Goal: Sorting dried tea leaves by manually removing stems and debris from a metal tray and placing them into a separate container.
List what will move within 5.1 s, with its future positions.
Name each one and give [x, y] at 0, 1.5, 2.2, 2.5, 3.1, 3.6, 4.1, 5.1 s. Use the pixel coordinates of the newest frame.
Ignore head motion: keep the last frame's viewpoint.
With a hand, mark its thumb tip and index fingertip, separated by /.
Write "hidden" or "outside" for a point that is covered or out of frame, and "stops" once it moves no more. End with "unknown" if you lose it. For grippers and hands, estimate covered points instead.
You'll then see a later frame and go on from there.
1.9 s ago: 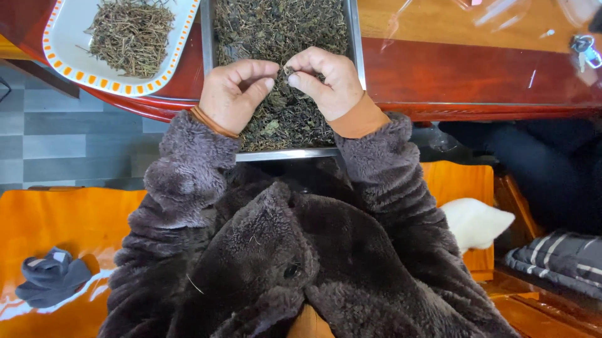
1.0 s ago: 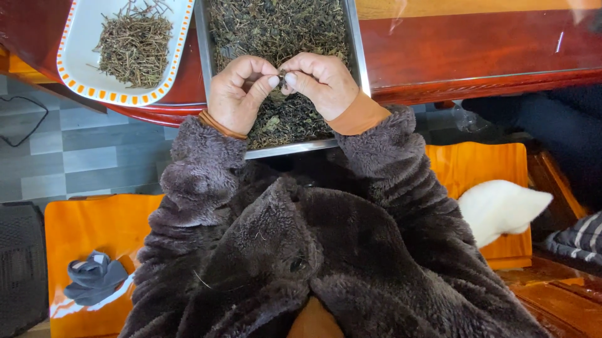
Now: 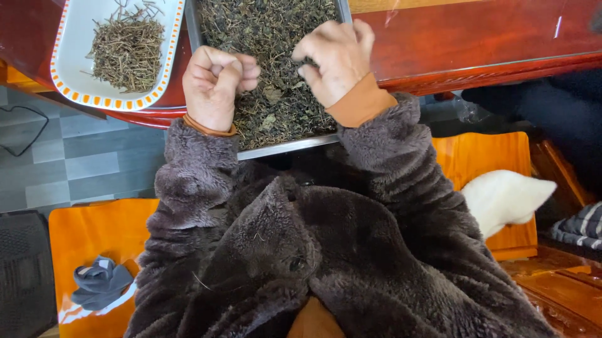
left hand: [237, 59]/[236, 59] [227, 58]/[231, 50] [255, 77]/[251, 70] [260, 78]/[254, 78] [254, 71]/[246, 78] [253, 70]/[247, 79] [267, 79]/[261, 71] [243, 69]/[234, 85]
right hand: [300, 68]/[296, 61] [256, 98]/[264, 97] [262, 79]/[268, 86] [262, 82]/[269, 84] [274, 83]/[277, 86] [278, 81]/[279, 83] [278, 81]/[276, 82] [324, 71]/[327, 65]

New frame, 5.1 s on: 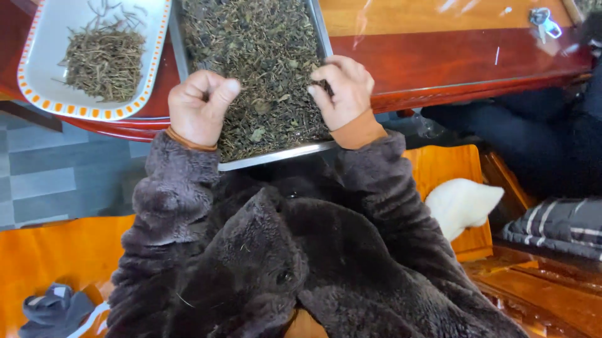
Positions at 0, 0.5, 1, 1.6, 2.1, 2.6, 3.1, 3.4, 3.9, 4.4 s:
white dish with orange-striped rim: [96, 51] [96, 51] [100, 54] [119, 61] stops
left hand: [235, 82]/[225, 96] [102, 27]/[96, 34] [145, 120]/[114, 93] [176, 123]/[163, 111] [187, 124]/[164, 98] [242, 142]/[242, 130] [236, 138]/[234, 125] [215, 94]/[216, 77] [246, 45]/[233, 40] [223, 1]/[223, 21]
right hand: [311, 86]/[314, 81] [318, 106]/[317, 91] [320, 104]/[319, 88] [316, 94]/[316, 79] [316, 69]/[315, 71] [241, 83]/[233, 48] [259, 47]/[272, 20] [294, 41]/[288, 25] [275, 32]/[290, 34] outside/[280, 11]

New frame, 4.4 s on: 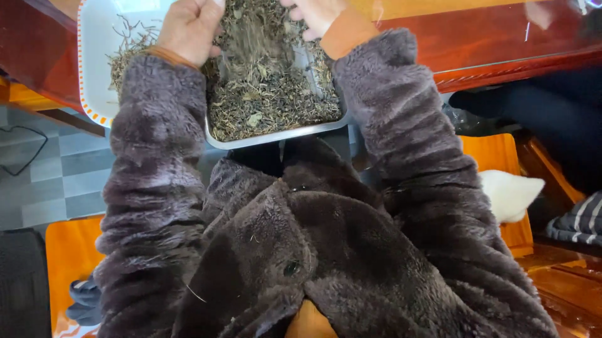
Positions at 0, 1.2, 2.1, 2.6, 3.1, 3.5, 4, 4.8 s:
left hand: outside/[226, 17] [231, 47]/[233, 39] [259, 85]/[260, 67] [247, 82]/[244, 65] [247, 90]/[250, 80] [251, 92]/[250, 79] [254, 84]/[255, 77] [244, 92]/[244, 86]
right hand: outside/[280, 3] [287, 41]/[293, 52] [272, 82]/[271, 56] [289, 43]/[282, 31] [276, 63]/[288, 68] [282, 48]/[285, 54] [302, 51]/[300, 44] [317, 61]/[315, 66]

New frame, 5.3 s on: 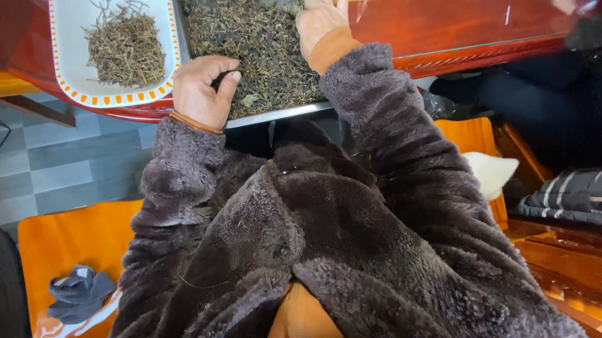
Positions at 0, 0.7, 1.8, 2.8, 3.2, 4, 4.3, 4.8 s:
left hand: [237, 71]/[237, 64] [270, 48]/[266, 39] [269, 55]/[265, 54] [262, 57]/[252, 72] [259, 53]/[260, 36] [191, 42]/[195, 31] [198, 48]/[200, 32] [229, 61]/[230, 40]
right hand: [314, 40]/[307, 37] [267, 47]/[275, 51] [274, 56]/[279, 64] [276, 57]/[280, 65] [280, 58]/[279, 62] [288, 63]/[289, 62] [294, 44]/[294, 59] [290, 38]/[288, 42]

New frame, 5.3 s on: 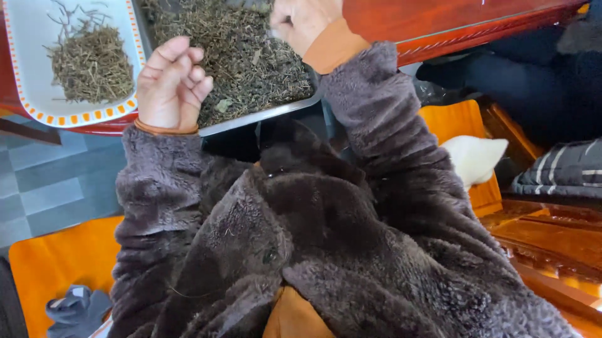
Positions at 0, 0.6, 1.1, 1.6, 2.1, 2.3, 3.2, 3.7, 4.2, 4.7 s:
thin tea stem: hidden hidden hidden [257, 49] [229, 48] [228, 48] hidden hidden hidden hidden
thin tea stem: hidden hidden hidden hidden hidden hidden hidden hidden [229, 52] [223, 66]
left hand: [189, 60]/[186, 42] [188, 62]/[187, 43] [191, 64]/[191, 45] [199, 58]/[198, 43] [223, 50]/[222, 45] [227, 48]/[219, 52] [167, 44]/[174, 33] [178, 45]/[188, 37] [231, 63]/[226, 58] [233, 66]/[233, 66]
right hand: [271, 26]/[273, 36] [293, 45]/[287, 45] [274, 54]/[282, 51] [256, 30]/[261, 37] [231, 47]/[233, 47] [227, 49]/[229, 50] [223, 43]/[232, 51] [217, 53]/[232, 60] [221, 34]/[224, 40] [220, 55]/[211, 50]

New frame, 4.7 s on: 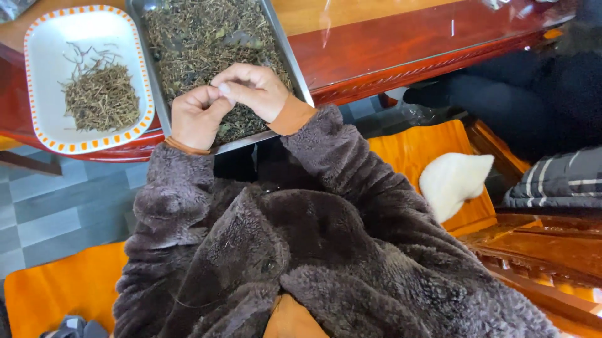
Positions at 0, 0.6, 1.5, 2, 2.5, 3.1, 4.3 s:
left hand: [232, 96]/[233, 96] [233, 96]/[231, 97] [141, 71]/[125, 70] [196, 100]/[194, 91] [199, 100]/[194, 89] [211, 89]/[201, 95] [218, 82]/[217, 88]
right hand: [221, 87]/[213, 83] [234, 85]/[244, 89] [272, 90]/[275, 90] [274, 94]/[276, 93] [231, 104]/[229, 102] [238, 88]/[237, 91] [233, 79]/[235, 80]

